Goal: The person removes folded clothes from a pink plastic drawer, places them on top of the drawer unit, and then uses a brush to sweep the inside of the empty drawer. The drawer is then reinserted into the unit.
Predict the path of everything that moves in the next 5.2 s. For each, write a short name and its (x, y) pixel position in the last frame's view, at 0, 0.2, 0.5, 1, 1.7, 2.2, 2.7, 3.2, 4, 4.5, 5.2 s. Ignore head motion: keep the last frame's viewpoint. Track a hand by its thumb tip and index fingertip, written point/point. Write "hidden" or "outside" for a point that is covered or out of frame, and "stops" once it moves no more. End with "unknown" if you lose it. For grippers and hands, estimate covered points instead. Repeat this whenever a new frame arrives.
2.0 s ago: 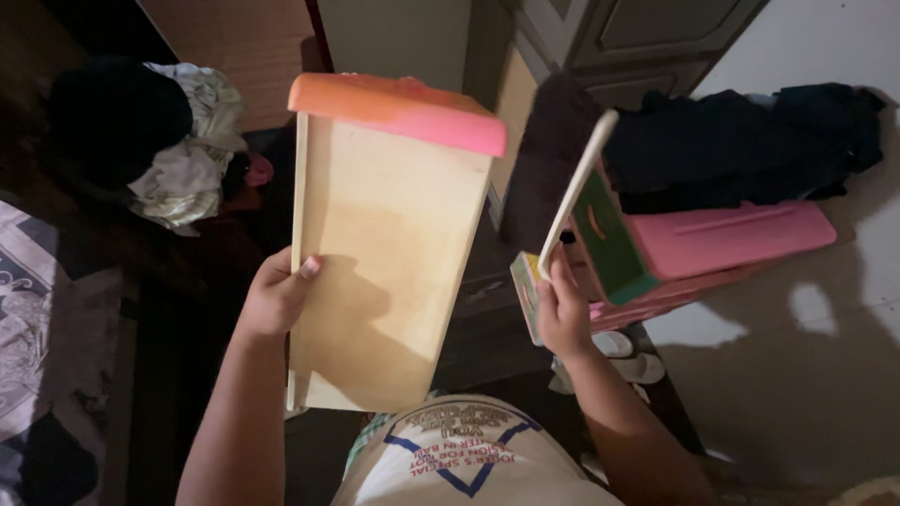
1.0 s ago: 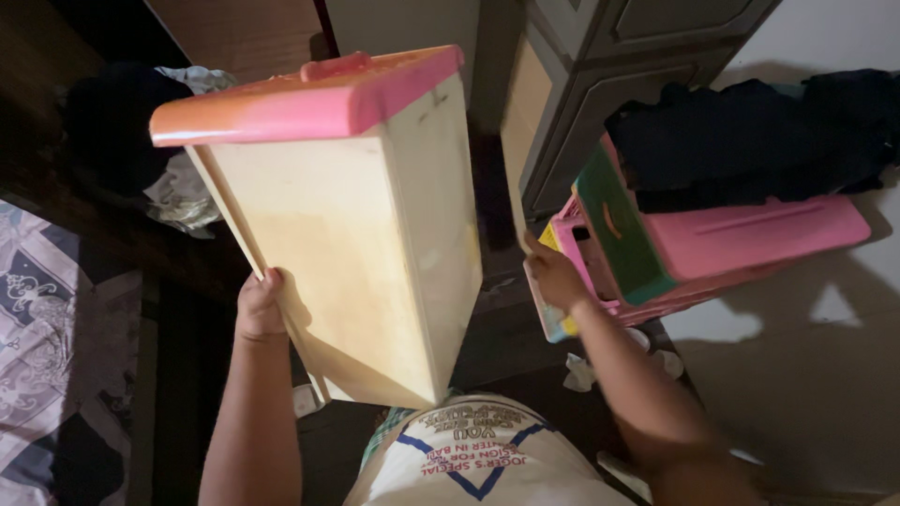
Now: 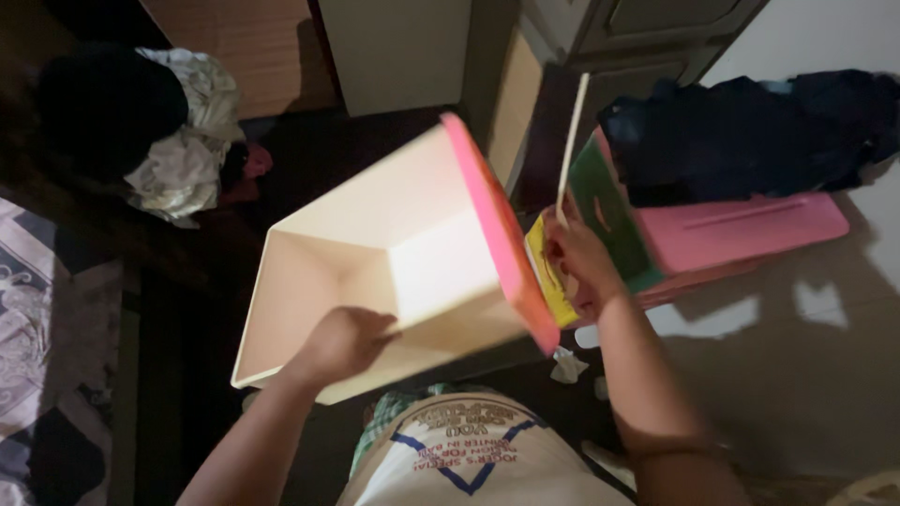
cream plastic drawer with pink front: (397, 274) (402, 308) (419, 313) (433, 311) (442, 288) (414, 279) (328, 223) (326, 177) (229, 155) (219, 181) (226, 152)
cream hand brush with dark bristles: (562, 155) (538, 179) (529, 171) (533, 151) (487, 147) (523, 219) (498, 278) (488, 277) (393, 210) (408, 172) (564, 154)
left hand: (398, 333)/(391, 327) (412, 353)/(404, 351) (441, 381)/(441, 381) (452, 401)/(451, 399) (368, 266)/(406, 259) (390, 275)/(396, 269) (368, 255)/(371, 250) (368, 221)/(375, 213) (321, 203)/(332, 204) (348, 219)/(338, 204) (314, 198)/(325, 197)
right hand: (550, 218)/(548, 234) (532, 229)/(528, 232) (523, 227)/(529, 237) (537, 243)/(558, 221) (516, 226)/(540, 206) (559, 277)/(579, 267) (516, 343)/(518, 310) (488, 349)/(491, 314) (427, 315)/(428, 264) (422, 288)/(443, 227) (524, 262)/(551, 220)

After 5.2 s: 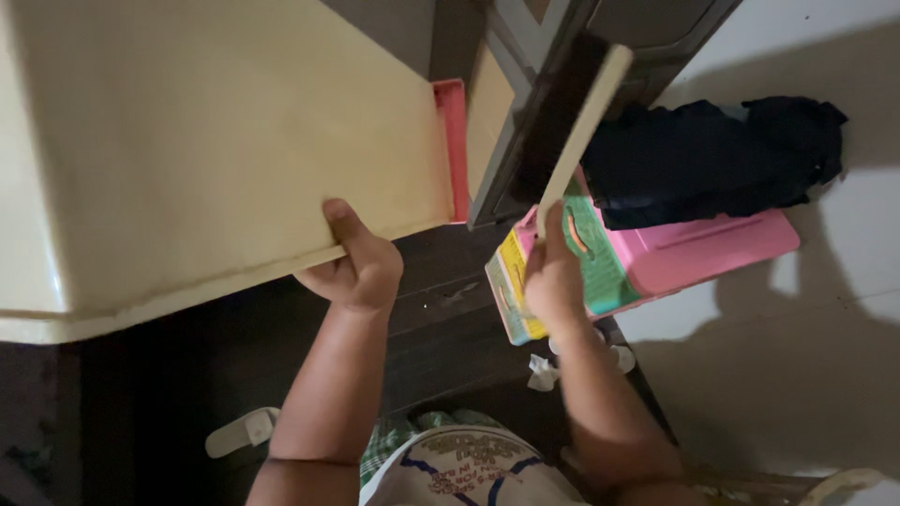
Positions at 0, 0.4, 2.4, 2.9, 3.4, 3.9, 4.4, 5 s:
cream plastic drawer with pink front: (225, 155) (220, 163) (297, 150) (320, 135) (335, 133) (303, 147) (393, 182) (375, 292)
cream hand brush with dark bristles: (570, 134) (446, 150) (485, 127) (565, 141) (554, 102) (461, 236) (467, 298) (590, 262)
left hand: (333, 202)/(345, 199) (367, 212)/(352, 192) (407, 233)/(411, 233) (411, 213)/(414, 209) (393, 210)/(396, 209) (357, 189)/(352, 187) (351, 196)/(348, 184) (344, 268)/(334, 264)
right hand: (534, 247)/(557, 203) (499, 256)/(495, 197) (492, 206)/(504, 166) (572, 246)/(574, 227) (527, 186)/(537, 154) (493, 345)/(490, 289) (535, 396)/(519, 355) (623, 358)/(631, 324)

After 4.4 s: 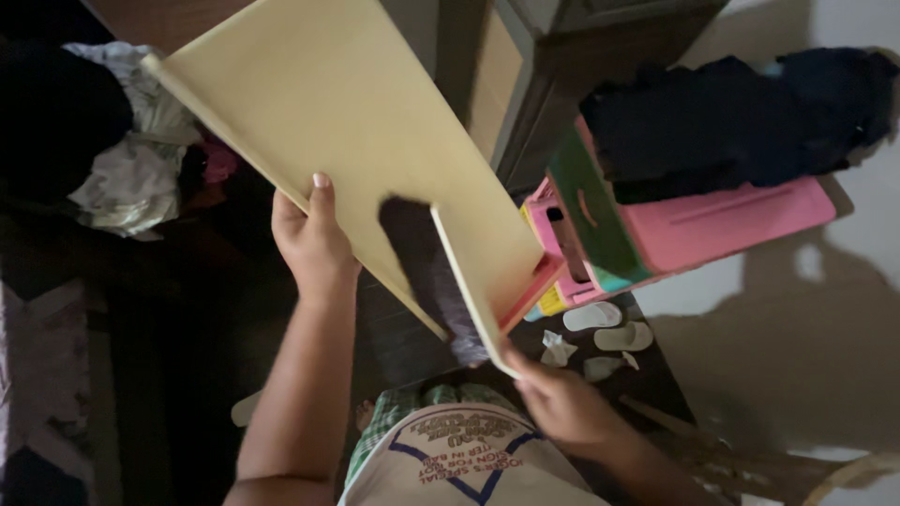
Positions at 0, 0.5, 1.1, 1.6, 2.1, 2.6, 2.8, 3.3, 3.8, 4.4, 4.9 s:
cream plastic drawer with pink front: (366, 162) (361, 275) (330, 279) (375, 250) (474, 327) (525, 438) (559, 479) outside outside outside outside
cream hand brush with dark bristles: (447, 281) (582, 246) (679, 217) (668, 216) (691, 253) stops
left hand: (322, 176)/(320, 164) (328, 251)/(320, 247) (315, 284)/(302, 276) (339, 302)/(336, 297) (416, 437)/(428, 411) (492, 491)/(483, 472) outside/(512, 498) outside outside outside outside
right hand: (516, 381)/(501, 339) (615, 345)/(625, 310) (621, 244)/(651, 246) (578, 234)/(596, 224) (587, 372)/(550, 344) outside/(572, 504) outside outside outside outside outside

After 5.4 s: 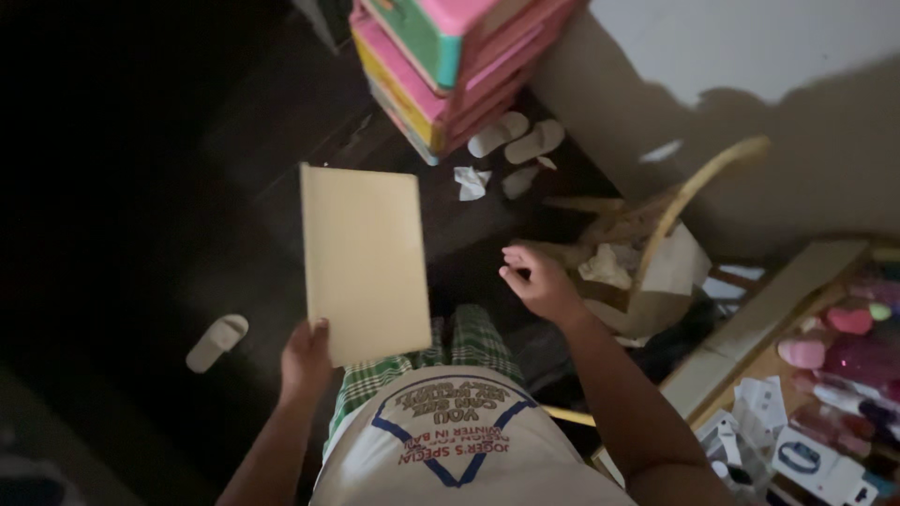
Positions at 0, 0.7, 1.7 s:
cream plastic drawer with pink front: (366, 264) (221, 275) (234, 148)
left hand: (322, 321)/(328, 327) (194, 330)/(203, 338) (187, 204)/(185, 221)
right hand: (502, 272)/(505, 252) (411, 281)/(419, 259) (428, 204)/(425, 217)

